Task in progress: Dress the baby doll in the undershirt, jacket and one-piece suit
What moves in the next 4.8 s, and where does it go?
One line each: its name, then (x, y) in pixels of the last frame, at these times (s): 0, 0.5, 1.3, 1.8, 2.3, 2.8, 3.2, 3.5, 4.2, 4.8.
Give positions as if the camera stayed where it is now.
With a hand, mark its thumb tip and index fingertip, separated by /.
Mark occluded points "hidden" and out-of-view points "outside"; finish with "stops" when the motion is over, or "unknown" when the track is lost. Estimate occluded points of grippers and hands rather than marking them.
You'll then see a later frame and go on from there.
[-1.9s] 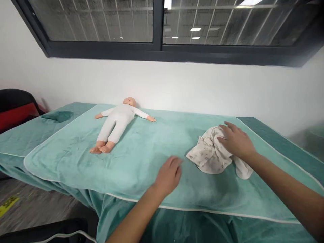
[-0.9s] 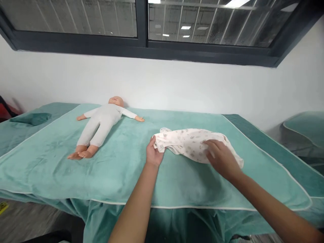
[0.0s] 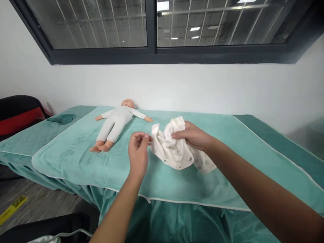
white printed baby jacket: (171, 147) (164, 155) (159, 156) (158, 148) (169, 133) (167, 151) (165, 146) (166, 139) (165, 134) (163, 134)
left hand: (150, 136)/(148, 134) (153, 137)/(150, 137) (153, 129)/(156, 126) (139, 127)/(143, 125) (129, 116)/(128, 113) (153, 140)/(158, 137) (154, 137)/(151, 129) (154, 132)/(152, 119) (157, 123)/(155, 115) (154, 128)/(155, 125)
right hand: (171, 137)/(169, 133) (170, 128)/(163, 128) (180, 155)/(176, 142) (189, 124)/(182, 118) (212, 120)/(204, 116) (179, 142)/(174, 136) (174, 136)/(177, 131) (175, 127)/(178, 121) (171, 125)/(177, 121) (171, 124)/(175, 123)

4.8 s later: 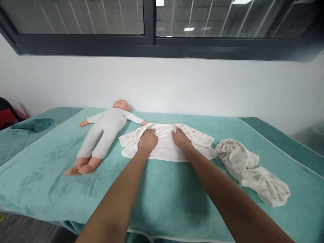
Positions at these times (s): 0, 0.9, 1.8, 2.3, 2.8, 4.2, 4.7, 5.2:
baby doll with white body: (110, 121) (110, 121) (110, 121) (110, 121) (110, 121) (154, 125) (165, 135) (165, 138)
white printed baby jacket: (165, 142) (165, 141) (164, 143) (164, 143) (164, 143) (164, 143) (164, 143) (149, 149)
left hand: (155, 136)/(155, 131) (155, 128)/(153, 125) (156, 155)/(153, 160) (152, 154)/(151, 161) (107, 156)/(105, 145) (159, 171)/(149, 165) (177, 180)/(166, 173) (139, 142)/(139, 140)
right hand: (174, 131)/(178, 128) (173, 130)/(179, 125) (167, 137)/(167, 132) (165, 162)/(165, 149) (153, 142)/(154, 136) (158, 106)/(158, 107) (168, 120)/(172, 115) (141, 132)/(140, 127)

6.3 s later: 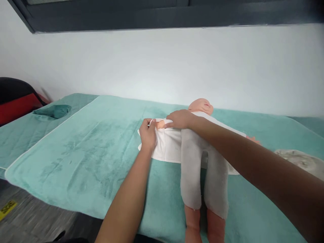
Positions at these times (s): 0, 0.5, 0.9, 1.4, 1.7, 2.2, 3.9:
baby doll with white body: (200, 137) (200, 138) (200, 132) (192, 131) (193, 132) (193, 132) (186, 130)
white printed baby jacket: (170, 143) (173, 143) (173, 142) (212, 147) (189, 144) (180, 138) (206, 135)
left hand: (154, 120)/(156, 124) (172, 127)/(173, 130) (172, 126)/(173, 128) (181, 113)/(180, 119) (213, 133)/(217, 134) (203, 116)/(202, 111) (217, 121)/(217, 119)
right hand: (164, 126)/(170, 125) (175, 123)/(174, 121) (221, 124)/(221, 126) (207, 126)/(206, 121) (207, 127)/(206, 121) (207, 126)/(207, 120) (229, 120)/(220, 107)

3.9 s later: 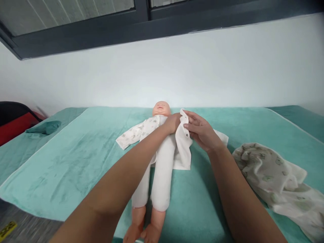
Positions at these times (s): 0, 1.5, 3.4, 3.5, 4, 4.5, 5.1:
baby doll with white body: (162, 135) (158, 143) (124, 179) outside stops
white printed baby jacket: (176, 138) (147, 148) hidden hidden hidden hidden hidden
white printed baby pants: (273, 179) (273, 179) outside outside hidden hidden hidden
left hand: (187, 123)/(189, 121) (116, 141)/(119, 138) (147, 170)/(145, 158) (147, 181)/(149, 168) (92, 236)/(108, 198) unknown
right hand: (184, 126)/(181, 112) (183, 156)/(183, 153) (194, 210)/(203, 202) (187, 202)/(196, 196) unknown

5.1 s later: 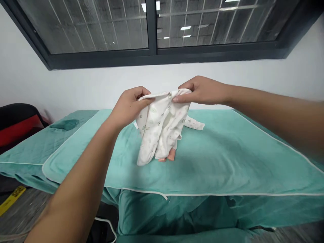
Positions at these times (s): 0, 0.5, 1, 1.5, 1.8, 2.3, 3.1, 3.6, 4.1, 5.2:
white printed baby pants: (161, 124) (162, 131) (163, 133) (165, 132) (162, 136) (163, 162) (169, 160) (174, 147) (174, 140) (164, 138)
left hand: (156, 103)/(154, 104) (161, 99)/(160, 98) (161, 117)/(163, 110) (166, 129)/(168, 124) (167, 123)/(167, 117) (171, 153)/(172, 150) (175, 152)/(178, 147) (173, 134)/(174, 132) (171, 128)/(173, 124) (159, 124)/(162, 126)
right hand: (173, 110)/(178, 108) (167, 120)/(165, 116) (165, 124)/(162, 121) (166, 108)/(163, 110) (165, 124)/(159, 125) (172, 151)/(169, 150) (180, 146)/(176, 144) (183, 140)/(183, 138) unknown

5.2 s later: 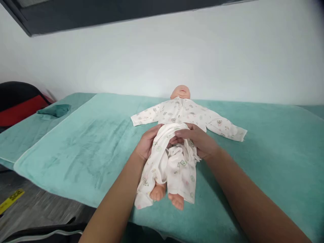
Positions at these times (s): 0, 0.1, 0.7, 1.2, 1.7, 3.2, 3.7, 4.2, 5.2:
white printed baby pants: (170, 162) (170, 162) (170, 165) (171, 167) (169, 172) (170, 167) (173, 166) (169, 177) (166, 195)
left hand: (165, 128)/(169, 131) (166, 136)/(167, 129) (164, 140)/(165, 133) (170, 147)/(175, 135) (165, 136)/(165, 137) (161, 144)/(168, 140) (170, 156)/(173, 143) (164, 149)/(167, 144) (153, 203)/(151, 190)
right hand: (173, 134)/(171, 138) (174, 127)/(171, 135) (175, 140)/(176, 138) (178, 141)/(170, 134) (173, 170)/(164, 156) (171, 154)/(161, 144) (175, 141)/(166, 134) (173, 174)/(162, 160) (170, 171)/(169, 172)

